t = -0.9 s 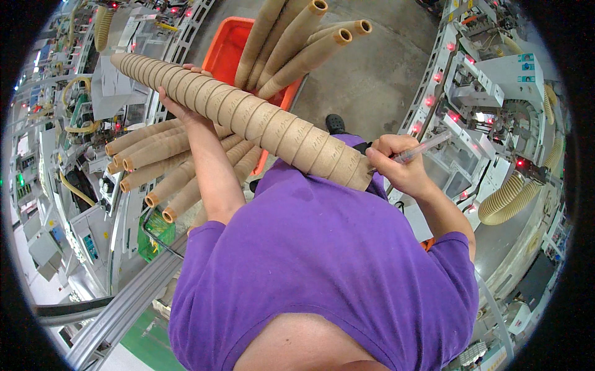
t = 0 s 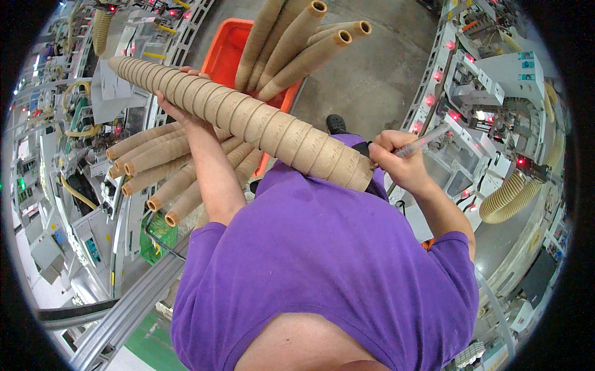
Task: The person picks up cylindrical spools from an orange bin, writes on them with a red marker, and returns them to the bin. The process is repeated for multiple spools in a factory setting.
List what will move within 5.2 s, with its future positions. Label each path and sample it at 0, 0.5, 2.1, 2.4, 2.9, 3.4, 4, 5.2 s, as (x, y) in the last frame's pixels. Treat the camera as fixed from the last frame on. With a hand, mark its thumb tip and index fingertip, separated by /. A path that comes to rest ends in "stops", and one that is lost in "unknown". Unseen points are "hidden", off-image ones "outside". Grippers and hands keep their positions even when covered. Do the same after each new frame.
long stack of brown cardboard spools: (237, 113) (239, 116) (208, 157) (201, 158) (190, 148) stops
long stack of brown cardboard spools: (302, 65) (302, 65) (302, 65) (302, 65) (316, 72) (269, 137) (242, 104) (307, 69)
translucent marker pen: (415, 146) (414, 142) (259, 128) (276, 117) (361, 66) (322, 120) (270, 116) (277, 10)
left hand: (155, 97)/(181, 69) (157, 98)/(177, 71) (235, 129)/(232, 142) (238, 134)/(240, 139) (294, 82)/(311, 88) (251, 123)/(269, 120) (274, 221)/(242, 197) (256, 92)/(313, 77)
right hand: (369, 148)/(389, 160) (371, 144)/(391, 157) (250, 130)/(249, 138) (247, 126)/(247, 131) (352, 46)/(361, 46) (296, 118)/(305, 112) (264, 117)/(259, 108) (237, 21)/(253, 30)

